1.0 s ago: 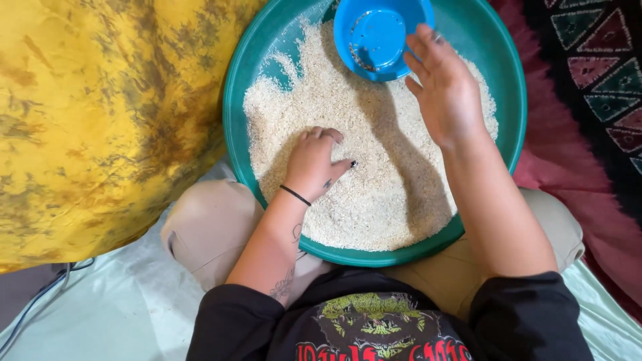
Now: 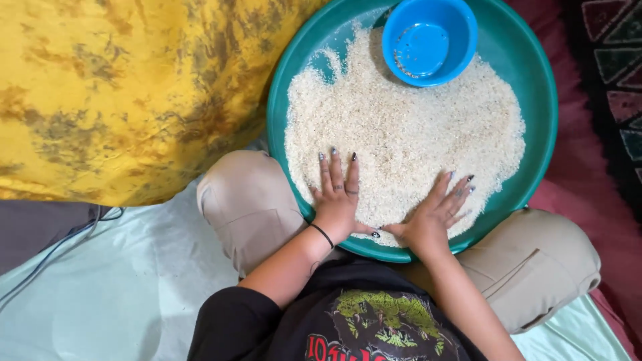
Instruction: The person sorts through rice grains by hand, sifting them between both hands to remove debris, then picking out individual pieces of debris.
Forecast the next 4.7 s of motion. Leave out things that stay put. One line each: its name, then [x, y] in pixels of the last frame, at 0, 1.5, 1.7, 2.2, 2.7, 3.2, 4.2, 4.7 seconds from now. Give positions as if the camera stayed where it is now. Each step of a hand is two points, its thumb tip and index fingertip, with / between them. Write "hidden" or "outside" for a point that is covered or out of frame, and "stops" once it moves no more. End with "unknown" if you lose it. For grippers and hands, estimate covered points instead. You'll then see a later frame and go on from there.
white rice grains: [401, 145] [395, 163] [400, 159] [398, 163] [394, 160] [402, 167] [419, 193] [409, 176]
left hand: [373, 230]/[352, 155] [369, 119]/[356, 90] [394, 106]/[384, 86] [393, 133]/[408, 135] [373, 162]/[382, 129] [394, 167]/[379, 142] [397, 157]/[404, 163] [384, 151]/[390, 142]
right hand: [385, 229]/[451, 174] [420, 165]/[414, 153] [458, 116]/[449, 105] [437, 148]/[425, 145] [423, 166]/[419, 144] [387, 197]/[439, 151] [449, 176]/[420, 170] [362, 217]/[373, 188]

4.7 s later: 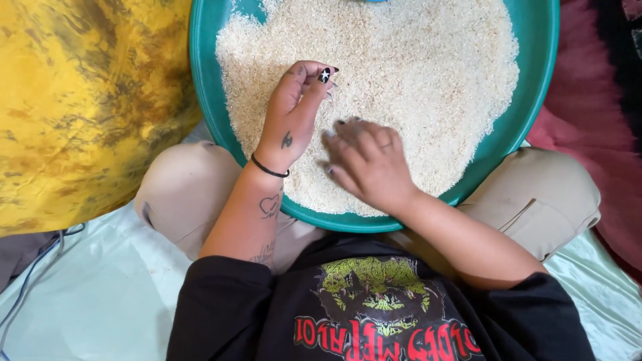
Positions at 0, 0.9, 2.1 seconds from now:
white rice grains: [366, 110] [380, 121] [374, 112]
left hand: [326, 85]/[332, 72] [340, 77]/[366, 90] [312, 79]/[375, 94]
right hand: [322, 168]/[327, 132] [389, 89]/[367, 85] [457, 82]/[417, 51]

